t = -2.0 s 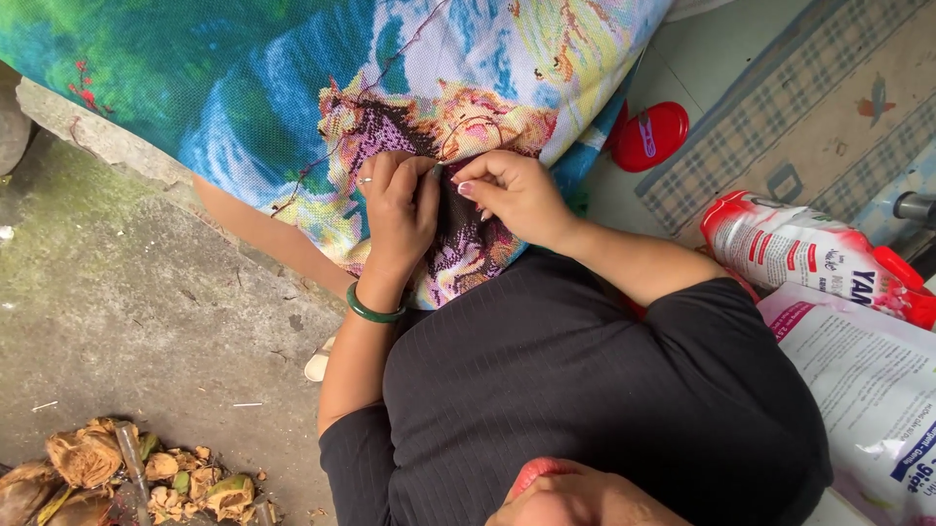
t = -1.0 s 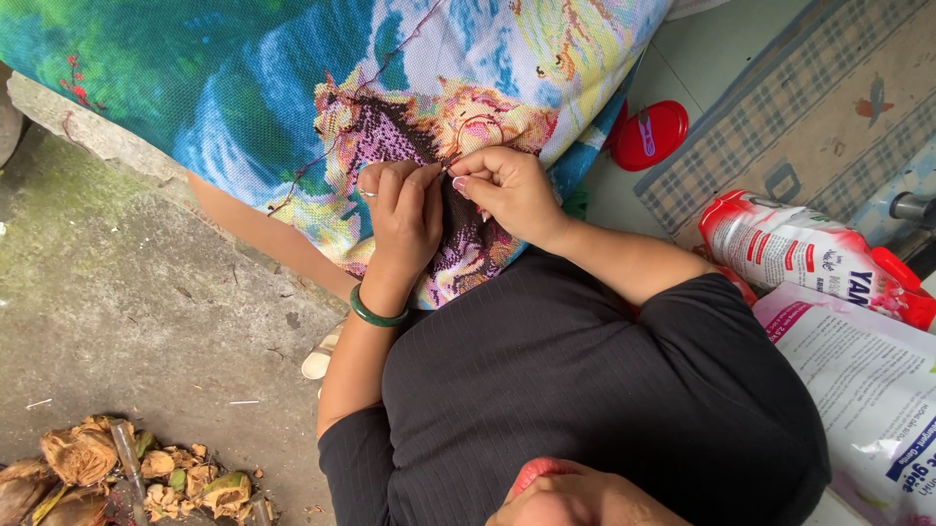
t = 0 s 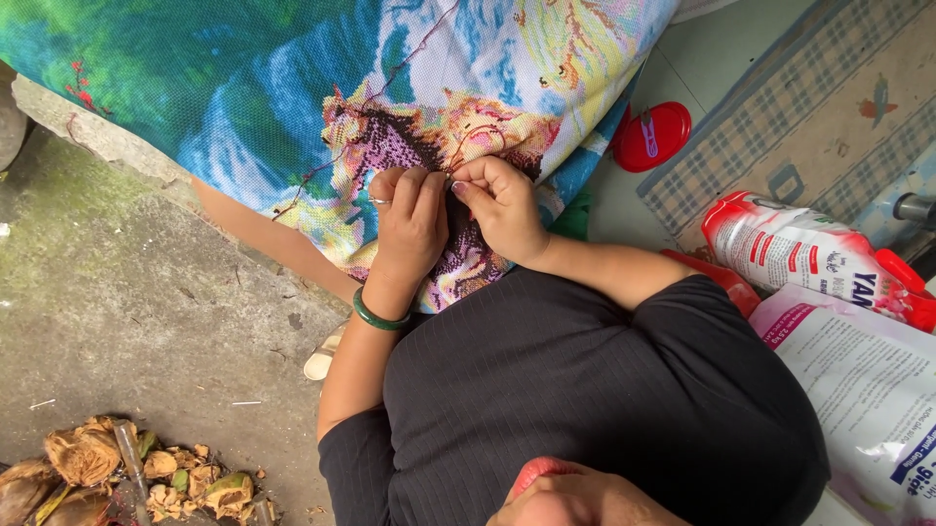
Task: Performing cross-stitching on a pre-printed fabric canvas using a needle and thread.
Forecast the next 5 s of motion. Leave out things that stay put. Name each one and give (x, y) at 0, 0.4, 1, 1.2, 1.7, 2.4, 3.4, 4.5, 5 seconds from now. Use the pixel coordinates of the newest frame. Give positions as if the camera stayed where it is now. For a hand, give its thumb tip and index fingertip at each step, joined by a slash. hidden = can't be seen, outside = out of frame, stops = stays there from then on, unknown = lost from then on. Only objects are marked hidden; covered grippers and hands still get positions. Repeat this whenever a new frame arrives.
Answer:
left hand: (443, 183)/(448, 174) (445, 185)/(450, 179) (441, 191)/(445, 180) (442, 192)/(448, 182) (438, 182)/(439, 176) (425, 187)/(427, 168) (436, 178)/(434, 174) (428, 195)/(444, 192) (426, 188)/(444, 190)
right hand: (458, 183)/(452, 179) (457, 182)/(453, 182) (452, 183)/(455, 181) (457, 183)/(475, 171) (433, 173)/(447, 181) (234, 126)/(229, 153) (461, 190)/(451, 179) (472, 201)/(460, 191) (461, 197)/(456, 191)

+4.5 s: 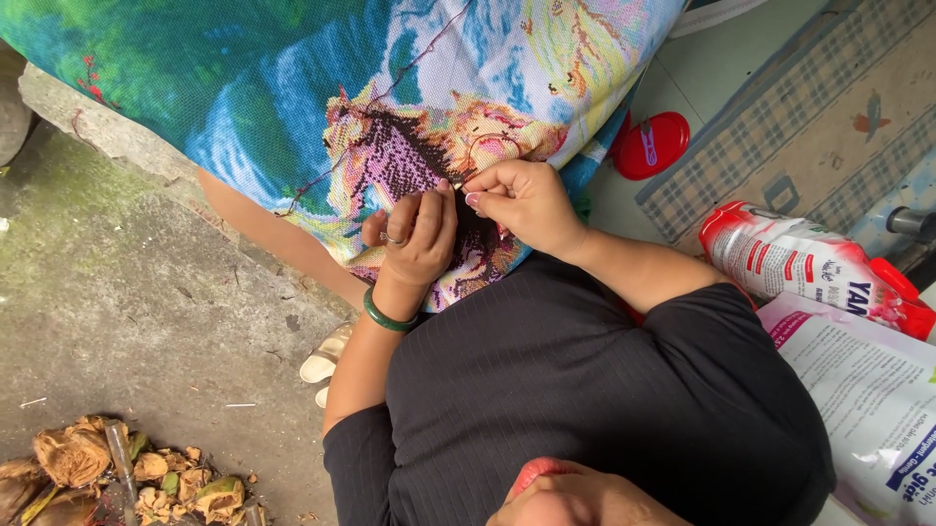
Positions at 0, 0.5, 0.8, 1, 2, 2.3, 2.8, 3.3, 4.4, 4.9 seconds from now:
horse-print cross-stitch canvas: (379, 114) (376, 116) (377, 118) (377, 118) (371, 104) (369, 104) (369, 102) (372, 97) stops
needle with dark red thread: (456, 186) (456, 188) (456, 189) (457, 187) (441, 121) (434, 99) (433, 89) (449, 69) (443, 127) (444, 124)
left hand: (435, 190)/(451, 187) (433, 184)/(451, 186) (431, 184)/(452, 190) (431, 184)/(451, 190) (429, 179)/(427, 169) (425, 177)/(424, 169) (428, 174)/(427, 166) (435, 177)/(436, 163) (460, 211)/(458, 175) (461, 214)/(461, 192)
right hand: (478, 198)/(466, 188) (467, 194)/(462, 188) (465, 193)/(463, 190) (464, 191)/(470, 186) (390, 37)/(389, 72) (391, 28)/(368, 27) outside/(383, 54) (447, 36)/(448, 15) (454, 124)/(459, 131) (447, 130)/(452, 133)

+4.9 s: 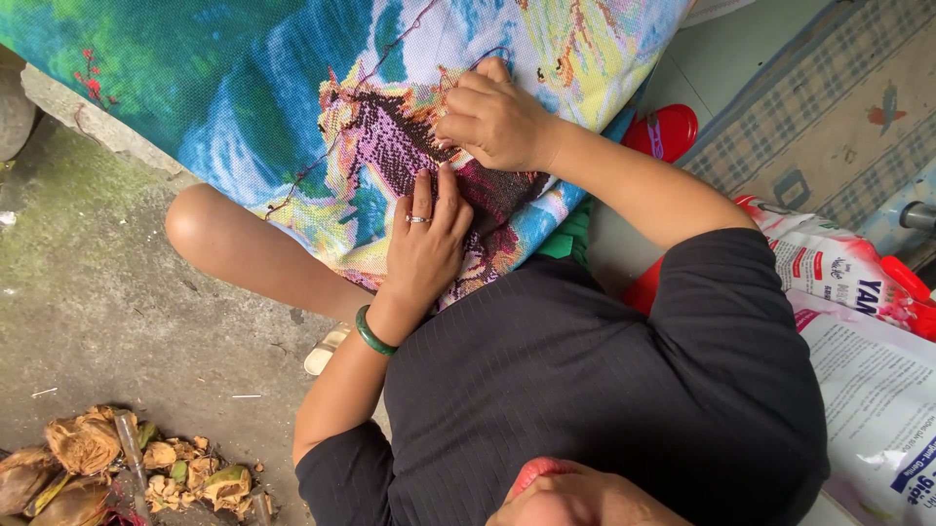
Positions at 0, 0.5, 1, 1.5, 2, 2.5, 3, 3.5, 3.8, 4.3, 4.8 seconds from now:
horse-print cross-stitch canvas: (370, 98) (369, 98) (373, 97) (374, 96) (378, 104) (376, 96) (371, 97) (376, 127) stops
needle with dark red thread: (439, 124) (439, 126) (440, 127) (439, 126) (497, 101) (510, 128) (502, 118) (447, 174) (442, 172) stops
left hand: (457, 216)/(457, 194) (459, 215)/(455, 194) (459, 213)/(459, 196) (460, 214)/(458, 198) (446, 193)/(418, 151) (438, 176)/(413, 135) (425, 164)/(424, 142) (434, 173)/(431, 164) (433, 175)/(431, 167) stops
right hand: (442, 130)/(447, 133) (442, 131)/(449, 133) (448, 132)/(452, 130) (440, 126)/(426, 110) (502, 72)/(496, 42) (499, 128)/(517, 55) (497, 114)/(523, 33) (467, 184)/(462, 179) (458, 183)/(453, 175) stops

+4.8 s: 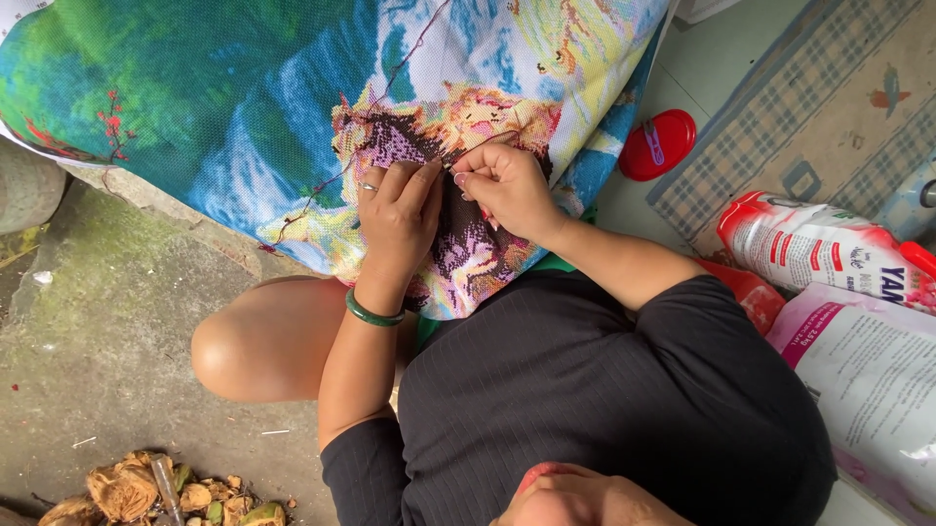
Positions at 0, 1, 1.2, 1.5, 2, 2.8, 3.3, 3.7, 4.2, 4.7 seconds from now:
needle with dark red thread: (448, 167) (450, 170) (450, 172) (473, 148) (527, 102) (459, 172) (458, 172) (457, 171) (459, 172) (467, 177)
left hand: (439, 169)/(441, 164) (443, 176)/(444, 166) (442, 177)/(442, 172) (441, 174)/(430, 180) (444, 172)/(437, 158) (449, 174)/(442, 170) (450, 177)/(444, 171) (448, 177)/(449, 175) stops
right hand: (463, 179)/(456, 171) (458, 175)/(454, 169) (449, 172)/(442, 140) (474, 141)/(479, 139) (543, 92)/(537, 80) (474, 176)/(470, 174) (476, 174)/(469, 172) (475, 174)/(467, 169) (467, 169)/(468, 172) (473, 175)/(473, 177)

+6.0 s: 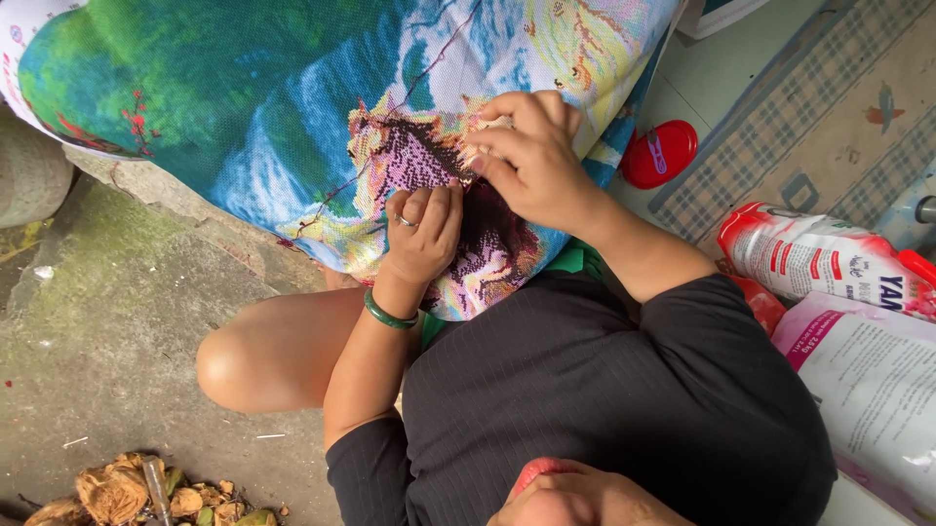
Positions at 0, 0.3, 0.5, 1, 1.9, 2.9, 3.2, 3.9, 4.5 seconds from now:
needle with dark red thread: (471, 162) (491, 155) (599, 136) (640, 42) (463, 179) stops
left hand: (454, 193)/(458, 177) (461, 185)/(447, 169) (459, 183)/(439, 163) (458, 179)/(449, 161) (457, 177)/(455, 174) stops
right hand: (471, 158)/(466, 140) (497, 141)/(509, 145) (610, 78)/(620, 77) outside (481, 191)/(473, 180) (480, 191)/(471, 179) stops

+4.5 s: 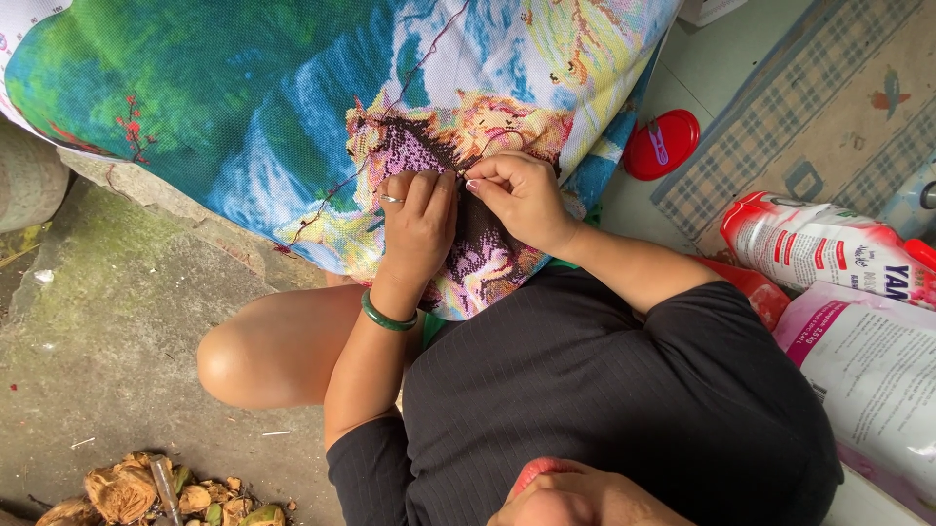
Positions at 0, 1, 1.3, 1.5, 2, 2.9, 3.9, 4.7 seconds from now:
needle with dark red thread: (461, 175) (464, 178) (464, 179) (462, 179) (463, 178) (609, 74) (464, 165) (461, 173)
right hand: (473, 182)/(467, 175) (476, 182)/(467, 176) (477, 189)/(467, 181) (476, 188)/(467, 180) (475, 180)/(469, 177) (659, 25)/(647, 37) (483, 151)/(474, 166) (467, 164)/(473, 173)

